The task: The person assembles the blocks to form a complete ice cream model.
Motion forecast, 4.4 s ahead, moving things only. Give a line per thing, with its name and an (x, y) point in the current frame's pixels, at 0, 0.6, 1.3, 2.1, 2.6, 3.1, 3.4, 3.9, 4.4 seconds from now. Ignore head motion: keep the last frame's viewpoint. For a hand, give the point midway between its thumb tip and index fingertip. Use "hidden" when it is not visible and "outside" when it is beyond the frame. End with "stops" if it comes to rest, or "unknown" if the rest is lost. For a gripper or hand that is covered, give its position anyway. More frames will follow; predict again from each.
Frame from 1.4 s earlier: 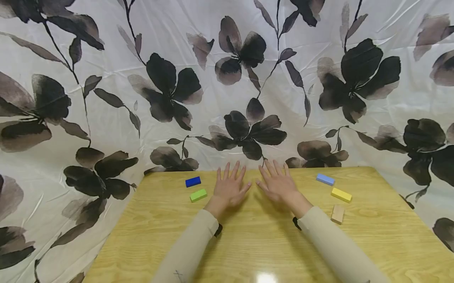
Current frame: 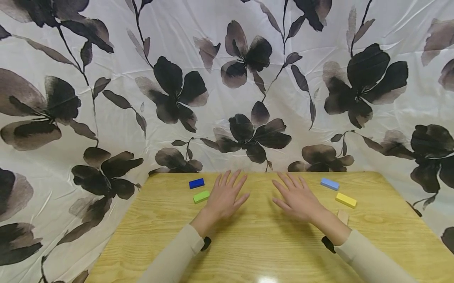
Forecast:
left hand: (241, 184) (226, 187) (200, 185) (187, 189) (185, 190) (188, 196) (189, 197) stops
right hand: (265, 189) (281, 192) (305, 193) (329, 206) (335, 212) (336, 214) (337, 215) (335, 220) (335, 220)

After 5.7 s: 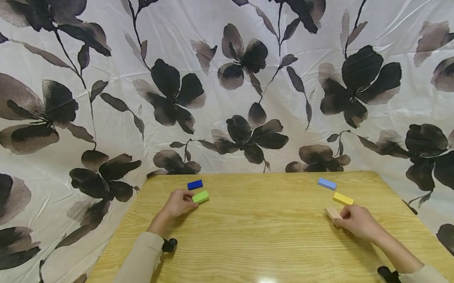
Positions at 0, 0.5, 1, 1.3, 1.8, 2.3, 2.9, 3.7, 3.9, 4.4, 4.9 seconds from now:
green block: (201, 197) (204, 196) (210, 195) (214, 195) (220, 194) (226, 195) (233, 195) (242, 197) (244, 197) (249, 198) (256, 201)
plain wooden block: (333, 215) (327, 214) (318, 214) (314, 213) (305, 212) (295, 212) (286, 212) (276, 210) (274, 210) (270, 210) (267, 212)
left hand: (191, 199) (194, 199) (199, 197) (204, 196) (209, 196) (215, 197) (222, 198) (232, 198) (234, 199) (238, 199) (244, 201)
right hand: (328, 220) (321, 219) (312, 219) (308, 218) (300, 218) (289, 217) (281, 216) (272, 214) (270, 214) (266, 214) (264, 216)

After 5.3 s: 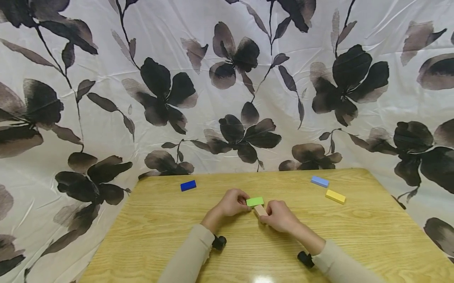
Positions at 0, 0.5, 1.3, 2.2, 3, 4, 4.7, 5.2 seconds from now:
left hand: (244, 203) (246, 204) (246, 205) (245, 204) (245, 203) (197, 199) (179, 190) (177, 189)
right hand: (257, 217) (257, 221) (255, 217) (258, 221) (258, 221) (299, 211) (325, 195) (333, 194)

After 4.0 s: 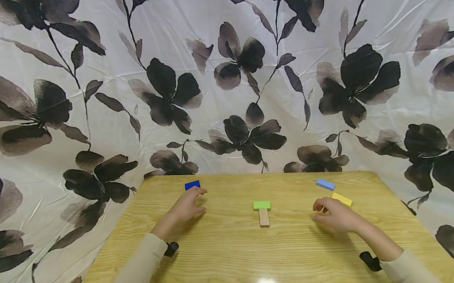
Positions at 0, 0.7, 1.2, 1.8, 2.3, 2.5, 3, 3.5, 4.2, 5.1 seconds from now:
dark blue block: (192, 185) (192, 185) (192, 185) (192, 185) (192, 185) (192, 185) (192, 187) (193, 188) (197, 184) (206, 185)
yellow block: (342, 200) (342, 200) (342, 200) (342, 200) (341, 199) (341, 199) (341, 200) (341, 201) (325, 197) (304, 197)
left hand: (201, 199) (184, 190) (181, 188) (183, 185) (184, 185) (184, 187) (184, 189) (184, 189) (188, 186) (197, 187)
right hand: (304, 214) (331, 198) (340, 198) (340, 198) (339, 201) (339, 201) (339, 202) (338, 203) (322, 200) (301, 200)

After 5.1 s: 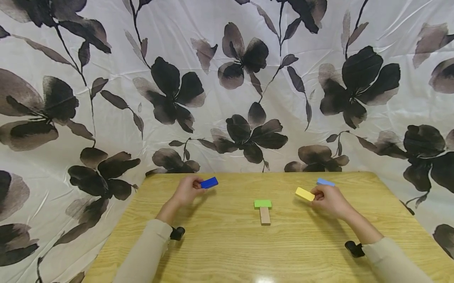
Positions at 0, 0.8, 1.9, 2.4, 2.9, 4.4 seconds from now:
dark blue block: (209, 183) (219, 184) (227, 186) (231, 186) (235, 187) (249, 188)
yellow block: (305, 195) (292, 194) (284, 197) (281, 197) (278, 196) (270, 195)
left hand: (199, 185) (208, 186) (216, 187) (221, 188) (225, 189) (239, 190)
right hand: (302, 199) (289, 198) (282, 199) (279, 199) (277, 198) (268, 196)

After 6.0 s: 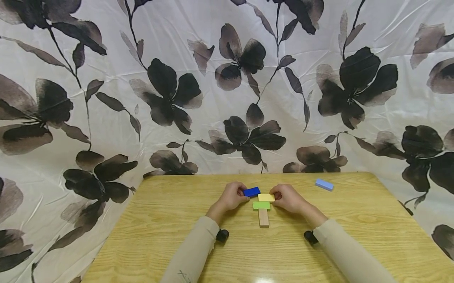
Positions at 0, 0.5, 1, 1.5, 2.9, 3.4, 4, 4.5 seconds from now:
left hand: (241, 193) (243, 194) (244, 193) (246, 193) (243, 200) (242, 196) (252, 203) (252, 204)
right hand: (264, 197) (263, 198) (263, 198) (263, 198) (261, 198) (267, 199) (280, 198) (290, 195)

